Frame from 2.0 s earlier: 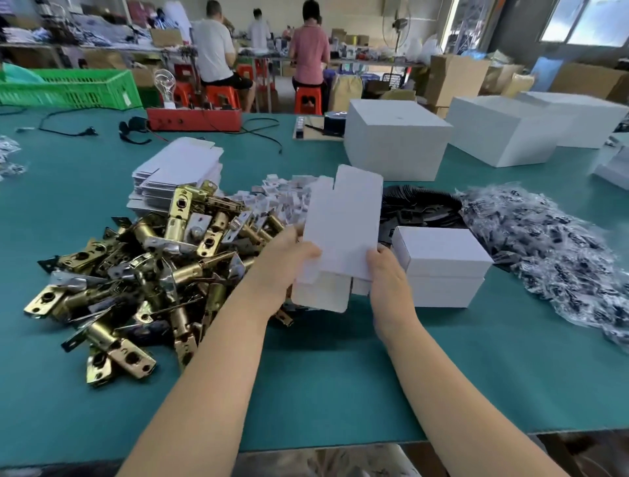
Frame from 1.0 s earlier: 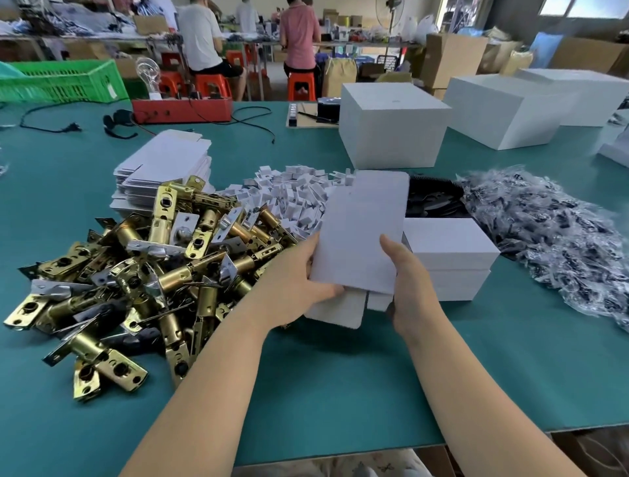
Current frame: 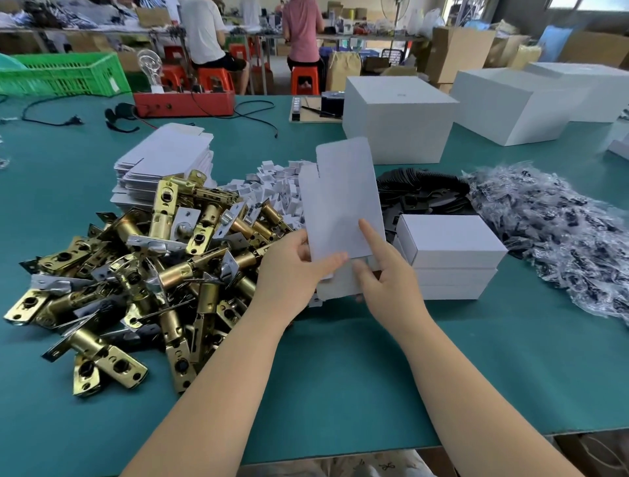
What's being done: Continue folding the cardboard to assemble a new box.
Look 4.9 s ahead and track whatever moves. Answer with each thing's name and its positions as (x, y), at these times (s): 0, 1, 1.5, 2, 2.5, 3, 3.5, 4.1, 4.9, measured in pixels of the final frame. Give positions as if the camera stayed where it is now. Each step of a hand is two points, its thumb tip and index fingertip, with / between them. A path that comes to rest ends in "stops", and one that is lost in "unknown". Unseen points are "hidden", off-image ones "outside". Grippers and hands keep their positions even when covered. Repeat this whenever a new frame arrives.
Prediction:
small white cardboard box: (341, 216) (355, 223) (332, 233) (348, 249) (341, 276) (348, 281) (355, 267) (349, 242) (337, 248)
left hand: (344, 253)/(335, 228) (327, 251)/(313, 214) (327, 236)/(329, 224) (330, 250)/(343, 240) (321, 225)/(319, 252) (329, 227)/(338, 260) (348, 251)/(309, 289) (317, 215)/(344, 245) (330, 222)/(346, 233)
right hand: (355, 258)/(360, 211) (373, 268)/(368, 202) (359, 276)/(343, 215) (365, 233)/(360, 256) (371, 233)/(368, 269) (383, 233)/(384, 265) (398, 229)/(391, 259) (391, 234)/(390, 267) (359, 239)/(349, 238)

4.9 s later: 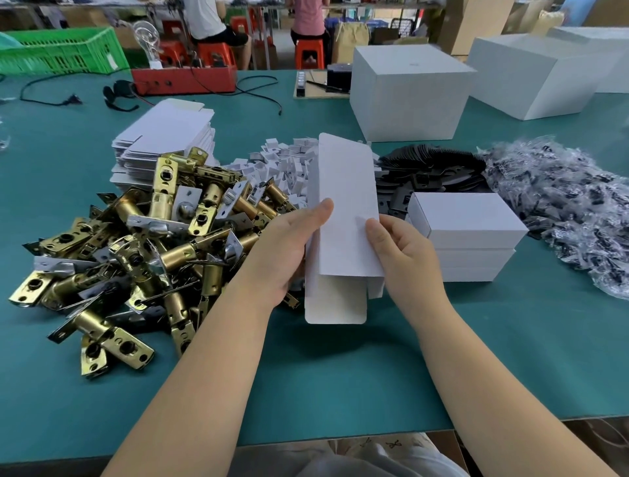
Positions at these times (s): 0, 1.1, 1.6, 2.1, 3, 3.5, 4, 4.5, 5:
small white cardboard box: (345, 228) (351, 267) (316, 263) (352, 273) (354, 291) (363, 313) (360, 306) (334, 298) (332, 294)
left hand: (338, 199)/(355, 212) (333, 212)/(351, 212) unknown
right hand: (368, 218)/(357, 217) (369, 223)/(361, 217) (359, 227)/(338, 225) (383, 210)/(387, 213) (362, 227)/(384, 193) (351, 236)/(365, 219) (353, 233)/(344, 226) (374, 229)/(370, 228) (358, 230)/(350, 217)

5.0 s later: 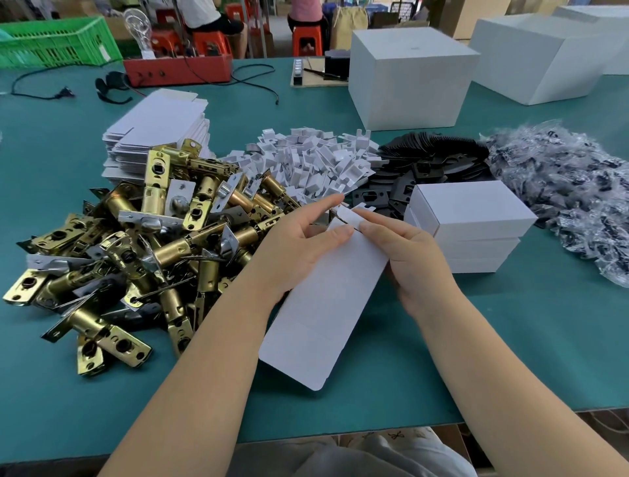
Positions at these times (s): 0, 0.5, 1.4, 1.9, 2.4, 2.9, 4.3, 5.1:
small white cardboard box: (331, 288) (331, 291) (326, 294) (332, 281) (335, 282) (355, 280) (367, 276) (376, 255)
left hand: (354, 227)/(350, 191) (349, 226)/(349, 195) (322, 217)/(340, 226) (345, 220)/(348, 199) (343, 211)/(341, 187) (322, 206)/(327, 209) (331, 207)/(356, 193) (343, 248)/(362, 198)
right hand: (357, 221)/(349, 208) (361, 219)/(345, 211) (353, 227)/(339, 222) (368, 220)/(355, 210) (369, 217)/(368, 207) (368, 208)/(369, 204) (363, 222)/(349, 194) (389, 203)/(361, 210)

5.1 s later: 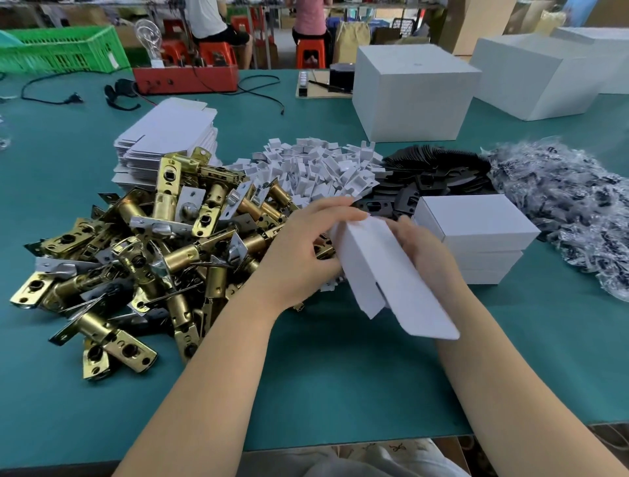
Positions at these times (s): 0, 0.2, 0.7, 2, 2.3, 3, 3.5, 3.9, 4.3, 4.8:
small white cardboard box: (381, 266) (371, 190) (375, 231) (369, 305) (368, 313) (368, 297) (353, 286) (352, 284) (359, 313) (362, 286)
left hand: (349, 258)/(369, 209) (350, 224)/(349, 201) (359, 239)/(344, 159) (343, 242)/(354, 211) (334, 261)/(358, 226) (350, 234)/(368, 227) (351, 221)/(354, 209) (360, 225)/(347, 191) (370, 273)/(376, 225) (367, 259)/(334, 224)
right hand: (395, 214)/(366, 220) (417, 195)/(377, 186) (377, 251)/(409, 170) (361, 248)/(368, 206) (355, 252)/(373, 264) (363, 229)/(360, 231) (381, 228)/(368, 221) (383, 224)/(375, 213) (396, 223)/(394, 205) (371, 240)/(361, 237)

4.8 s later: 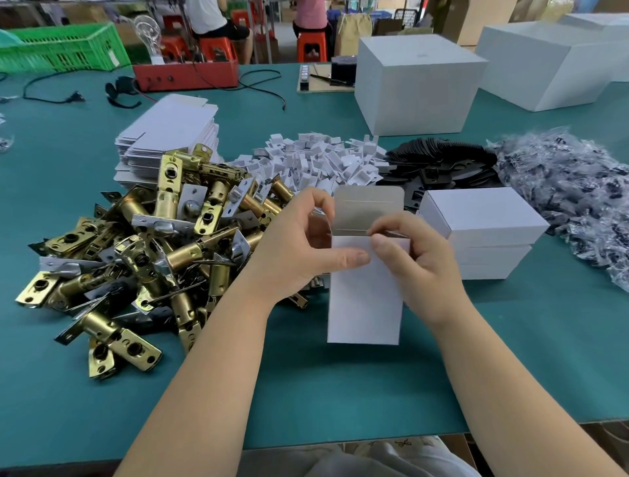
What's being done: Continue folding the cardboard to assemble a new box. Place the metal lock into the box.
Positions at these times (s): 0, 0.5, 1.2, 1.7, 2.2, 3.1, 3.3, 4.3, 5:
small white cardboard box: (367, 282) (343, 243) (381, 242) (384, 278) (384, 269) (380, 276) (376, 274) (380, 271) (386, 275)
brass door latch: (255, 241) (255, 241) (255, 241) hidden hidden (416, 184) (417, 185) (387, 243) (387, 246)
left hand: (372, 255)/(338, 220) (320, 188)/(299, 191) (360, 219)/(357, 190) (314, 197)/(327, 185) (274, 225)/(267, 221) (392, 171)/(408, 150) (397, 172)/(403, 144) (393, 278)/(366, 185) (382, 306)/(391, 285)
right hand: (375, 236)/(365, 233) (375, 228)/(384, 184) (403, 221)/(417, 201) (420, 223)/(398, 211) (425, 226)/(411, 205) (422, 233)/(409, 205) (415, 234)/(415, 194) (419, 241)/(414, 195) (423, 241)/(414, 204)

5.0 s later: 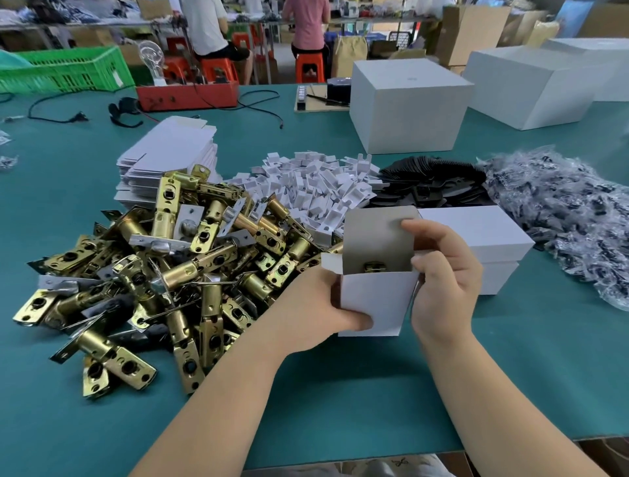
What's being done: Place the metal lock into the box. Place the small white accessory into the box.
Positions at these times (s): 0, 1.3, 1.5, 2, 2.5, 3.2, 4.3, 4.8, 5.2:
small white plastic accessory: hidden hidden (334, 212) (428, 165) (408, 240) hidden hidden hidden hidden
left hand: (373, 323)/(382, 303) (368, 319)/(370, 302) (367, 318)/(373, 300) (385, 299)/(388, 291) (396, 299)/(396, 275) (404, 307)/(397, 277) (397, 302)/(396, 271) (392, 301)/(393, 275) (389, 301)/(391, 282)
right hand: (412, 259)/(402, 225) (322, 211)/(347, 210) (332, 214)/(348, 214) (441, 136)/(439, 142) (419, 228)/(415, 233) (378, 250)/(428, 294) (498, 213)/(481, 210) (491, 219)/(485, 213) (492, 231)/(488, 234)

